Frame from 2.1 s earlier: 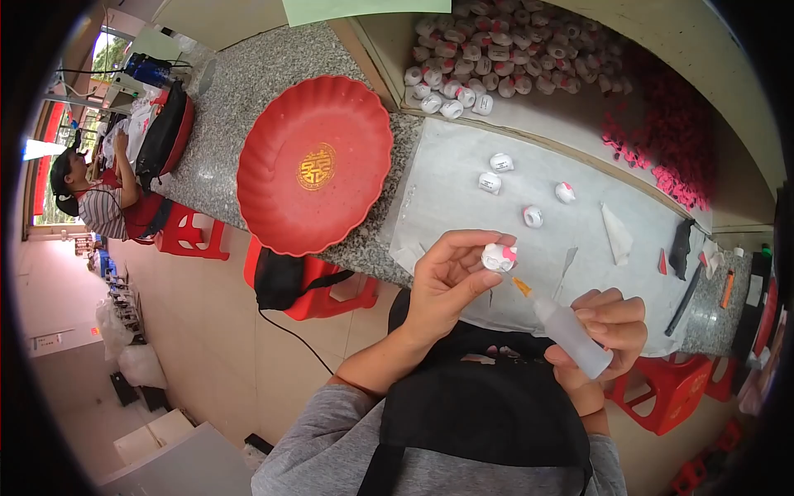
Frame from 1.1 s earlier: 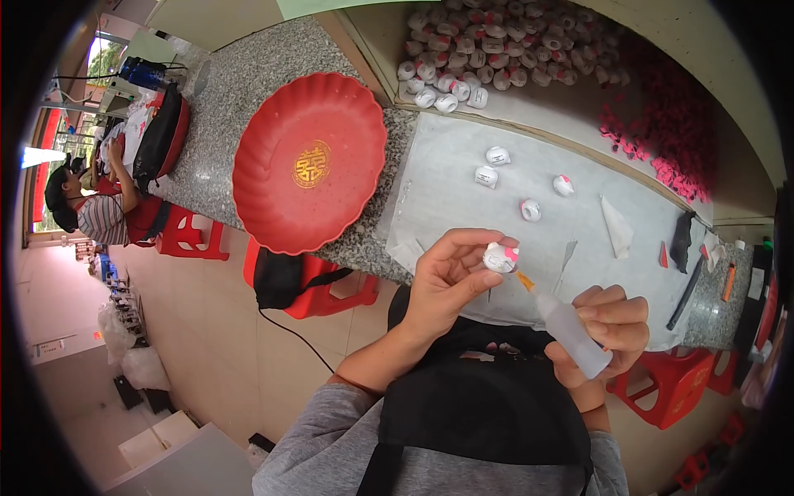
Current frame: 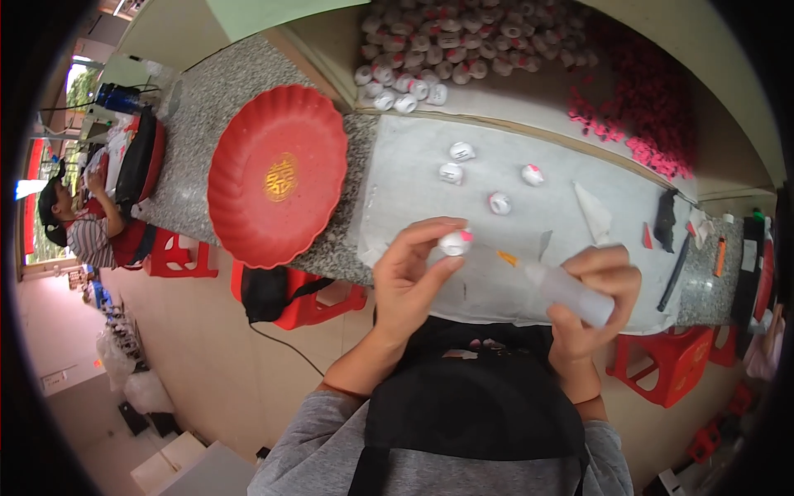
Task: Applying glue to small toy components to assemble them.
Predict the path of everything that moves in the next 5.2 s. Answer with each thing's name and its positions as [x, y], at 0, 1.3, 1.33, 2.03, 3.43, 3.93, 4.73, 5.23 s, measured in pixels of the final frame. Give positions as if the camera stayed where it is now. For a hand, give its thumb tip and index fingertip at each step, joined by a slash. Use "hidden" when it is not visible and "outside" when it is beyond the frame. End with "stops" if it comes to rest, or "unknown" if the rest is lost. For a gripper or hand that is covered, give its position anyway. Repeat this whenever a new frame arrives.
glue bottle with orange nozzle: [568, 291] [521, 234] [519, 238] [550, 251] [520, 270] [523, 272] [523, 270] [582, 250]
white cat toy head with pink bow: [455, 243] [459, 252] [459, 254] [451, 253] [469, 276] [467, 278] [466, 275] [491, 184]
left hand: [460, 263]/[450, 225] [467, 271]/[460, 226] [466, 272]/[460, 228] [459, 271]/[446, 228] [463, 290]/[468, 264] [460, 291]/[466, 265] [468, 288]/[466, 257] [489, 186]/[496, 154]
right hand: [535, 314]/[587, 285] [482, 240]/[485, 228] [481, 239]/[485, 227] [504, 260]/[512, 252] [475, 290]/[478, 259] [476, 292]/[480, 261] [481, 285]/[477, 253] [551, 241]/[558, 205]

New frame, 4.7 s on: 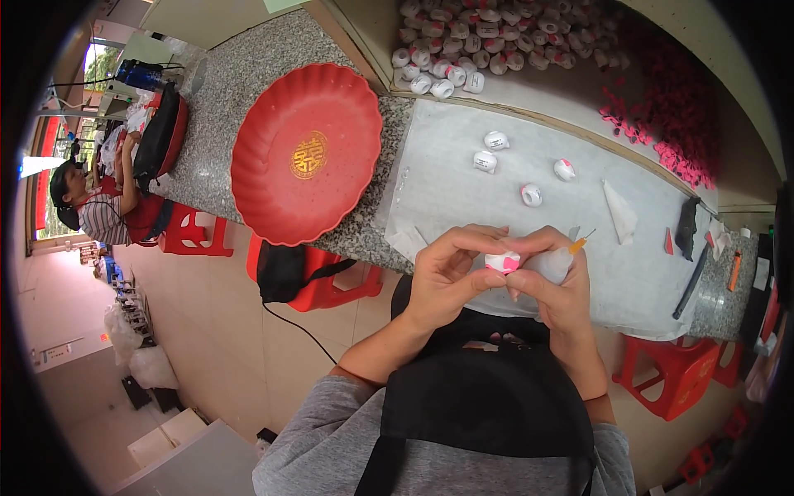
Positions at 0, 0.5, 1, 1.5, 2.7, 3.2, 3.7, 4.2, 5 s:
glue bottle with orange nozzle: [555, 263] [610, 249] [596, 246] [601, 245] [557, 308] [560, 314] [557, 312] [553, 309] [622, 230]
white cat toy head with pink bow: [502, 262] [526, 174] [561, 140] stops
white cat toy head with pink bow: [474, 82] [474, 82] [486, 86] [455, 215] [467, 233] [478, 235] [479, 236] [477, 237] [440, 212]
left hand: [499, 277]/[500, 245] [523, 177]/[532, 145] [484, 107]/[485, 90] [465, 231]/[457, 190] [475, 255]/[467, 210] [484, 258]/[477, 212] [483, 257]/[475, 212] [488, 260]/[478, 218] [451, 238]/[436, 198]
right hand: [513, 274]/[511, 243] [581, 236]/[589, 201] [588, 257]/[600, 216] [582, 266]/[614, 233] [522, 325]/[576, 299] [525, 331]/[578, 306] [522, 328]/[577, 304] [516, 325]/[570, 300] [603, 240]/[632, 215]

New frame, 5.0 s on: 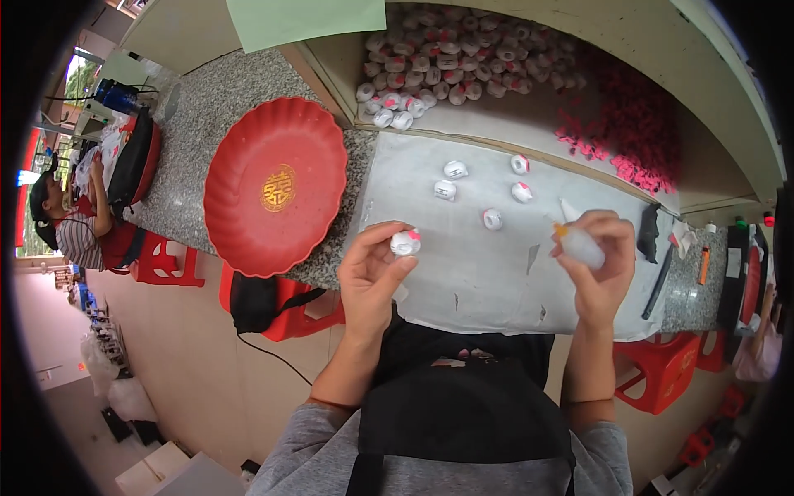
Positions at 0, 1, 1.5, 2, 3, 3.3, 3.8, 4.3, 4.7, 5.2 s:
glue bottle with orange nozzle: [579, 246] [567, 196] [497, 251] [513, 268] [490, 276] [493, 275] [498, 275] [502, 277] [504, 281] [567, 266]
white cat toy head with pink bow: [406, 243] [410, 241] [426, 256] [435, 258] [441, 269] [445, 275] [449, 268] [450, 270] [452, 278] [483, 204]
tiny pink toy sunglasses: hidden [527, 190] [451, 250] [455, 273] hidden hidden hidden hidden hidden hidden
left hand: [417, 265]/[401, 229] [417, 260]/[409, 224] [428, 274]/[424, 236] [439, 275]/[431, 246] [436, 285]/[438, 255] [438, 291]/[443, 263] [442, 287]/[448, 258] [443, 288]/[447, 255] [448, 294]/[450, 268] [479, 208]/[498, 182]
right hand: [562, 257]/[589, 231] [535, 188]/[533, 185] [457, 252]/[461, 246] [471, 270]/[479, 263] [446, 288]/[451, 253] [449, 290]/[452, 262] [455, 283]/[454, 255] [456, 282]/[455, 254] [461, 291]/[458, 262] [531, 258]/[538, 219]

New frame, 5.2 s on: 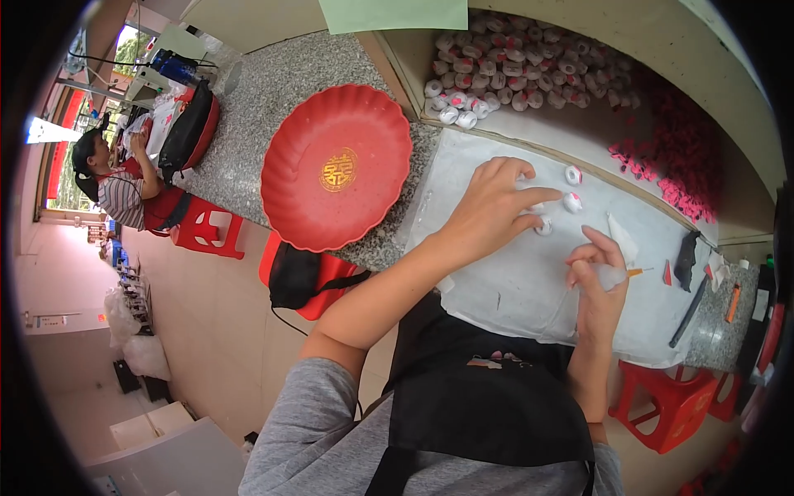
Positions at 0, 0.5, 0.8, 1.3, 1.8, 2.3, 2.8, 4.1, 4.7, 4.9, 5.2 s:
glue bottle with orange nozzle: [608, 277] [596, 279] [591, 273] [613, 281] [567, 330] [561, 331] [567, 331] [563, 330] [573, 328] [567, 325] [612, 313]
white cat toy head with pink bow: [536, 206] [560, 201] stops
white cat toy head with pink bow: [466, 120] [465, 113] [476, 128] [501, 239] [498, 252] [498, 251] [501, 254] [503, 259] [500, 259] [500, 262] [485, 249]
left hand: [532, 210]/[552, 186] [466, 128]/[468, 112] [473, 140]/[476, 126] [496, 256]/[491, 230] [495, 271]/[487, 232] [495, 271]/[488, 232] [498, 274]/[492, 234] [505, 281]/[500, 246] [501, 282]/[497, 245] [502, 283]/[499, 248] [488, 271]/[478, 234]
right hand: [575, 264]/[585, 228] [575, 280]/[596, 237] [580, 283]/[589, 250] [596, 295]/[619, 265] [536, 343]/[583, 321] [530, 345]/[576, 322] [538, 343]/[581, 325] [530, 344]/[578, 323] [541, 342]/[589, 320] [536, 341]/[583, 318] [582, 321]/[626, 300]

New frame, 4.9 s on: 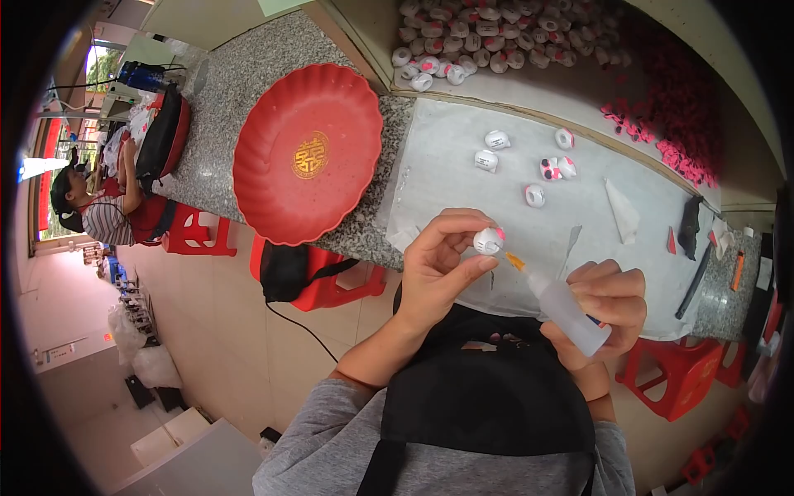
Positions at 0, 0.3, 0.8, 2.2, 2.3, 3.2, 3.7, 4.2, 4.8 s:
glue bottle with orange nozzle: [567, 312] [617, 296] [630, 107] [567, 251] [566, 251] [553, 265] [558, 267] [560, 266] [593, 247]
white cat toy head with pink bow: [489, 241] [472, 227] [466, 219] [491, 243] [493, 242] [508, 264] [513, 266] [513, 260] [509, 206]
left hand: [492, 263]/[486, 226] [476, 251]/[461, 212] [468, 242]/[452, 202] [492, 262]/[480, 232] [492, 262]/[482, 233] [495, 276]/[499, 251] [498, 277]/[507, 254] [502, 275]/[511, 247] [518, 224]/[518, 193]
right hand: [532, 330]/[585, 303] [584, 306]/[632, 281] [620, 110]/[625, 96] [522, 261]/[529, 252] [522, 262]/[529, 253] [504, 281]/[510, 243] [509, 283]/[516, 248] [513, 279]/[516, 244] [560, 241]/[567, 199]

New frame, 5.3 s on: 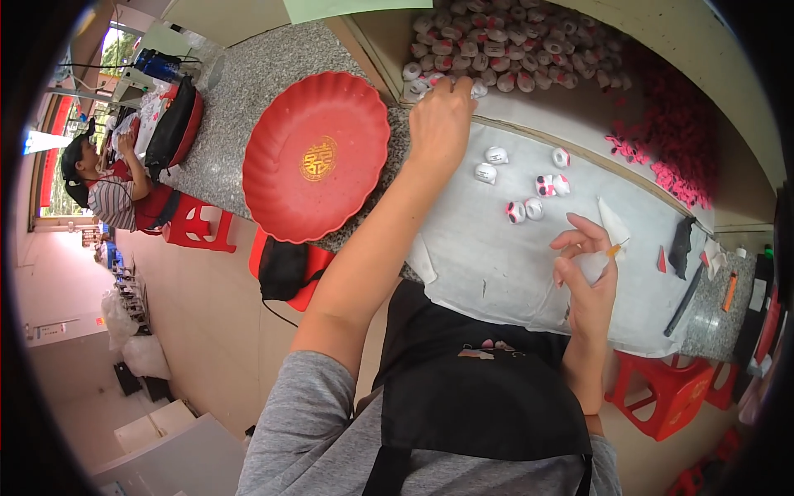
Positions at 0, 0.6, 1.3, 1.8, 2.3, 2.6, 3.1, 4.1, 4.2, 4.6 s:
glue bottle with orange nozzle: [588, 267] [598, 264] [562, 311] [559, 317] [561, 322] [558, 323] [558, 324] [633, 215] [647, 168] [627, 142]
white cat toy head with pink bow: [460, 87] [491, 208] [483, 238] [487, 241] [485, 243] [487, 244] [489, 245] [460, 220] stops
left hand: [469, 107]/[463, 89] [497, 223]/[494, 193] [487, 260]/[481, 217] [491, 263]/[486, 220] [489, 266]/[485, 222] unknown
right hand: [559, 260]/[572, 220] [583, 278]/[595, 254] [525, 325]/[576, 298] [524, 334]/[573, 305] [520, 334]/[572, 311] [524, 338]/[573, 311] [516, 336]/[569, 313] [621, 214]/[636, 196] [631, 172]/[638, 155] [618, 151]/[617, 136]

